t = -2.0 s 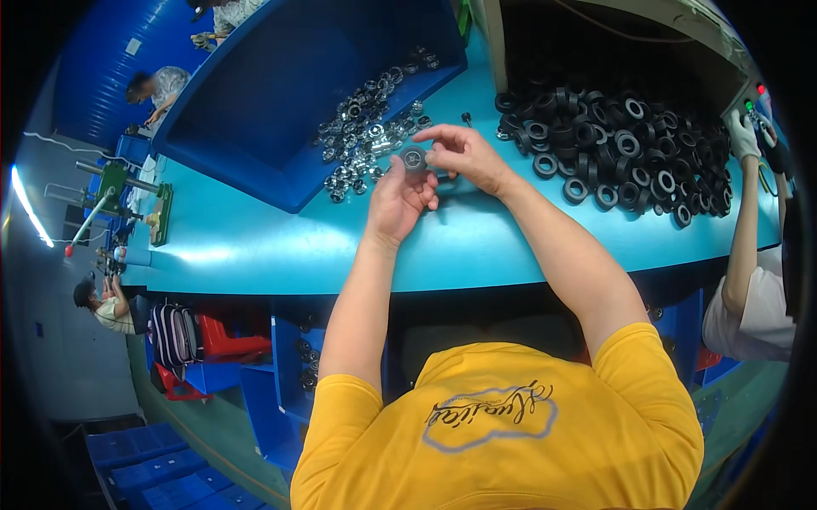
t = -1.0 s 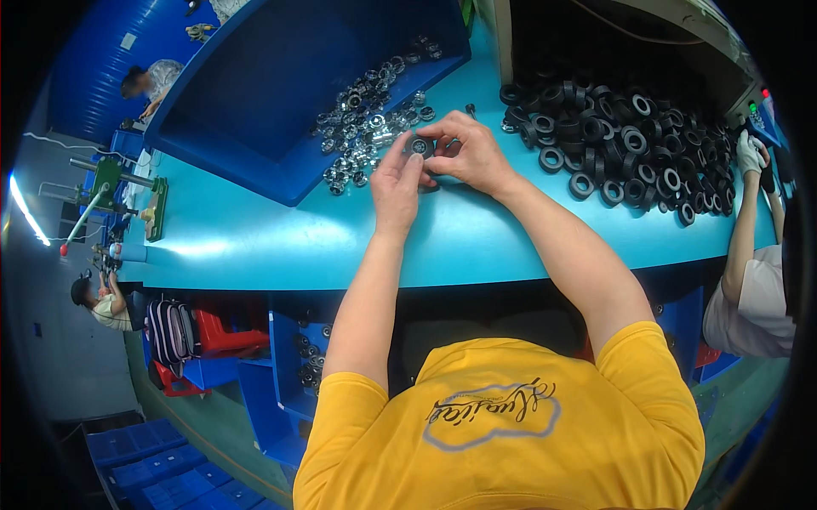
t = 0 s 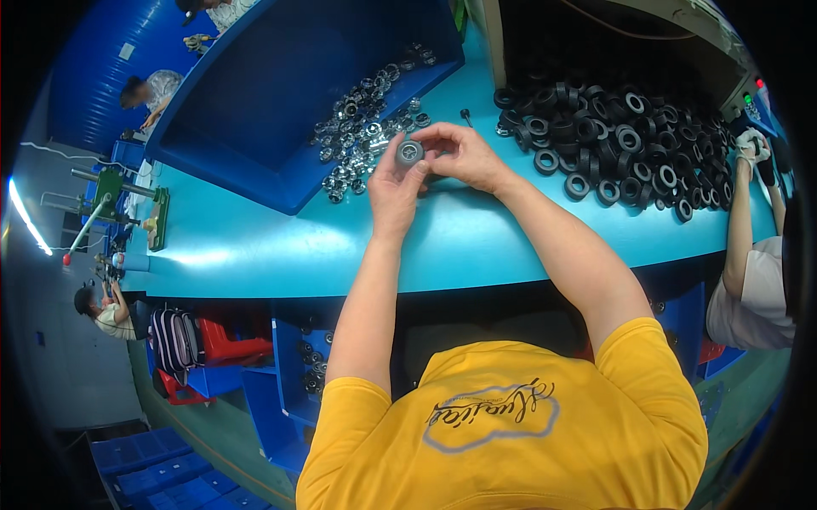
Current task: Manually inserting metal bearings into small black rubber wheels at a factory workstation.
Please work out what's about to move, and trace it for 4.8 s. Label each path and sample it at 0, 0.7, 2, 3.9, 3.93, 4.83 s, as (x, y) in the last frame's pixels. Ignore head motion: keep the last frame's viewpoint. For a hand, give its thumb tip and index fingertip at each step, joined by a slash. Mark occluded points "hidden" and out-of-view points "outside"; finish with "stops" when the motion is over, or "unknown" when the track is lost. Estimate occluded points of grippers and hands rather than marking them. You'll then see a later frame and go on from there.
black rubber wheel with metal bearing: (410, 153) (308, 290) hidden hidden hidden hidden
left hand: (427, 163)/(404, 136) (327, 287)/(300, 274) (510, 198)/(516, 192) (513, 195)/(519, 189) (513, 195)/(519, 189) (512, 208)/(518, 202)
right hand: (423, 167)/(410, 141) (433, 167)/(420, 158) (497, 15)/(497, 8) (588, 92)/(601, 92) (591, 90)/(604, 90) (517, 3)/outside

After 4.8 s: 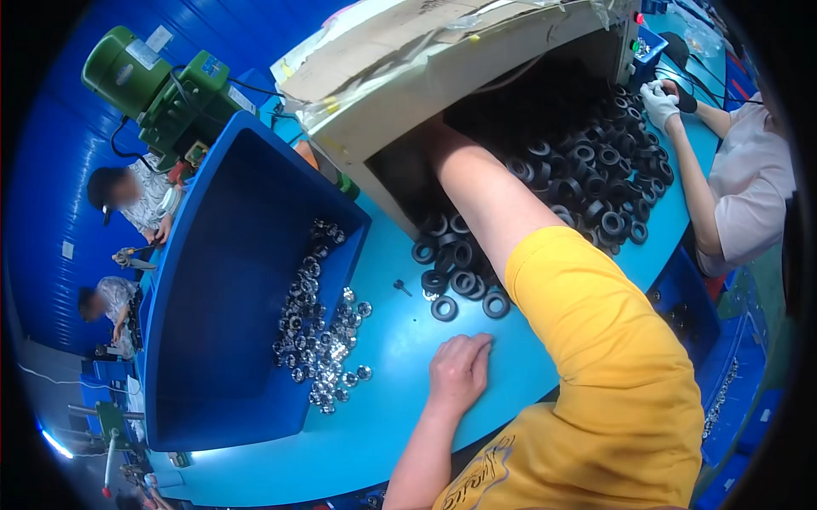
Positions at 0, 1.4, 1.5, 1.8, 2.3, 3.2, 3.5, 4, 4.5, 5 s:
left hand: (484, 346)/(487, 341) (478, 334)/(481, 327) (476, 339)/(479, 332) (483, 333)/(484, 326) (483, 336)/(486, 331) (478, 332)/(480, 326) (473, 332)/(476, 325) (458, 326)/(460, 316) (408, 315)/(374, 298) (410, 321)/(385, 307)
right hand: (389, 110)/(384, 96) (451, 158)/(464, 133) (430, 140)/(451, 120) (407, 158)/(408, 134) (398, 138)/(393, 129) (449, 197)/(451, 175) (488, 228)/(484, 205) (490, 237)/(487, 222) (563, 319)/(564, 312) (559, 324)/(558, 309)

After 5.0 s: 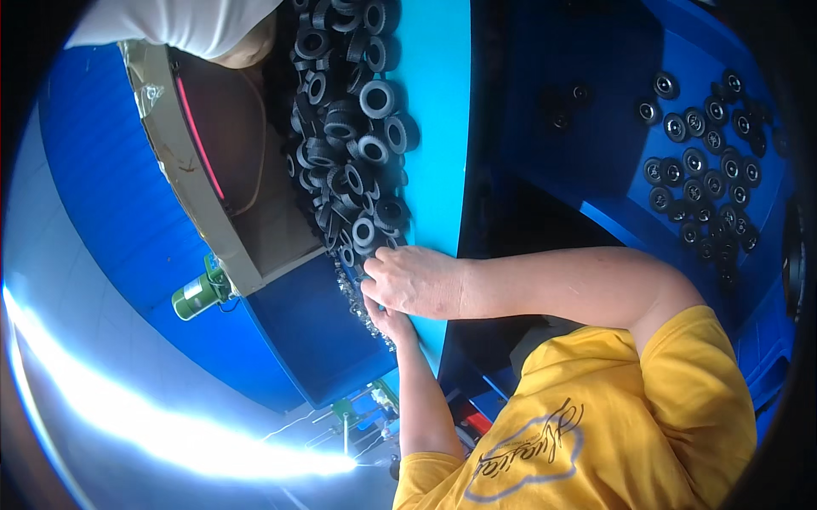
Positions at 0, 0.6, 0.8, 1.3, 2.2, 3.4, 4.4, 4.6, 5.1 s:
black rubber ring: hidden hidden hidden hidden hidden hidden (384, 315) (358, 325) (359, 302)
left hand: (384, 290)/(373, 286) (387, 292)/(370, 288) (384, 290)/(369, 284) (381, 291)/(369, 284) (380, 292)/(368, 285) (380, 293)/(368, 284) (389, 289)/(375, 281) (369, 305)/(364, 292) (365, 303)/(357, 291)
right hand: (394, 295)/(384, 287) (396, 300)/(385, 291) (396, 294)/(385, 285) (397, 294)/(385, 285) (397, 289)/(383, 279) (395, 291)/(396, 288) (382, 312)/(366, 309) (353, 322)/(340, 314) (355, 304)/(350, 295)

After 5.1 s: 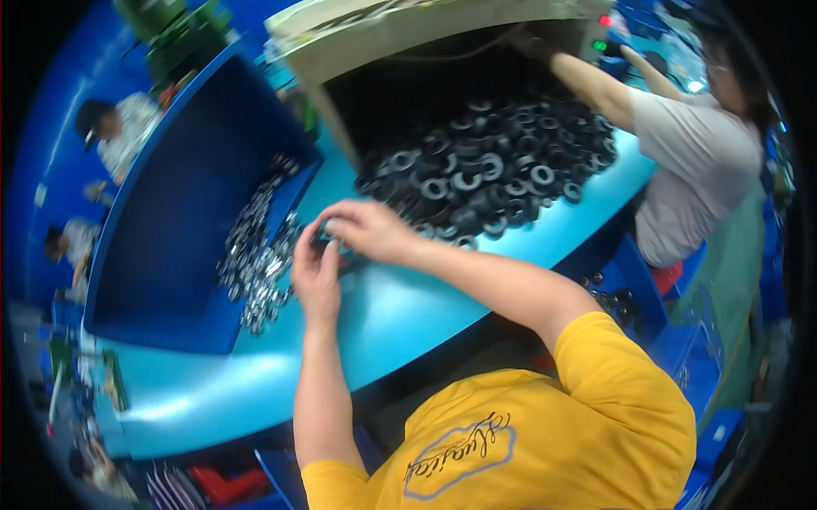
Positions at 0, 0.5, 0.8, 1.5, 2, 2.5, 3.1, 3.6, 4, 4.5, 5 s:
black rubber ring: (324, 235) (347, 243) (340, 241) (339, 246) (340, 245) (337, 247) (337, 251) (335, 253) (336, 252) (338, 248) (335, 242)
left hand: (332, 243)/(323, 223) (353, 247)/(342, 227) (347, 245)/(336, 227) (354, 253)/(331, 236) (349, 248)/(331, 238) (344, 246)/(330, 240) (346, 248)/(329, 242) (349, 250)/(326, 243) (350, 249)/(329, 244) (342, 243)/(332, 240) (325, 237)/(334, 229)
right hand: (334, 231)/(324, 219) (460, 100)/(472, 84) (455, 91)/(477, 93) (388, 303)/(377, 274) (387, 308)/(383, 292) stops

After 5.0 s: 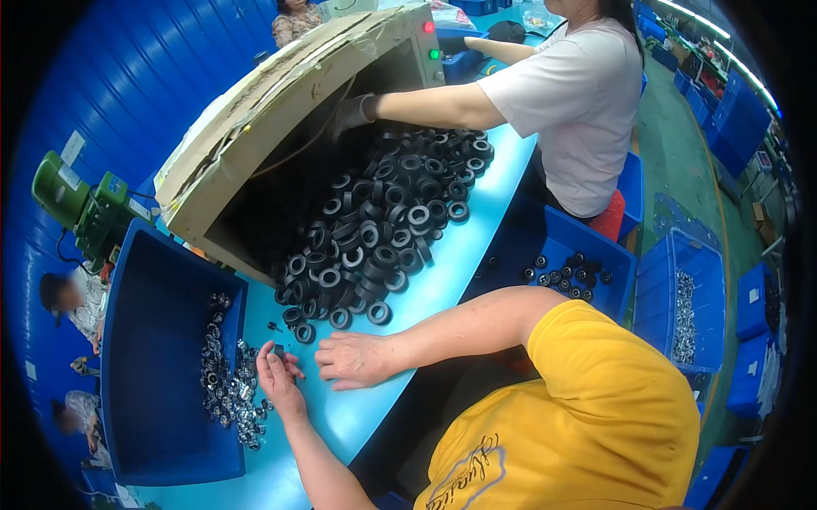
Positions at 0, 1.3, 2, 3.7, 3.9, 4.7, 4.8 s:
black rubber ring: (278, 354) (281, 367) (279, 368) (284, 367) (284, 366) (265, 381) (264, 380)
left hand: (268, 355)/(274, 344) (288, 355)/(278, 360) (263, 364)/(276, 352) (267, 357)/(280, 355) (268, 357)/(281, 356) (236, 377)/(261, 373) (237, 376)/(262, 372)
right hand: (340, 392)/(335, 380) (340, 391)/(331, 379) (345, 288)/(340, 278) (376, 371)/(373, 361) (377, 376)/(377, 366) (279, 385)/(284, 380) (280, 384)/(286, 379)

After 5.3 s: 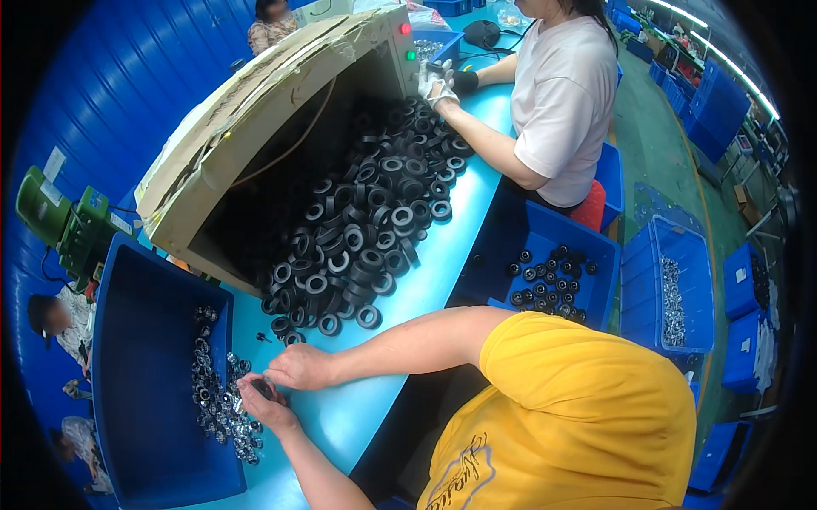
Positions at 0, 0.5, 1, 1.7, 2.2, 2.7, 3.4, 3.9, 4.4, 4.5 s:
right hand: (268, 376)/(284, 379) (265, 368)/(283, 372) (267, 367)/(282, 371) (267, 370)/(282, 374) (267, 369)/(281, 375) (283, 224)/(288, 211) (292, 182)/(298, 163) (369, 320)/(355, 301) (380, 373)/(394, 360) (361, 338)/(369, 327)

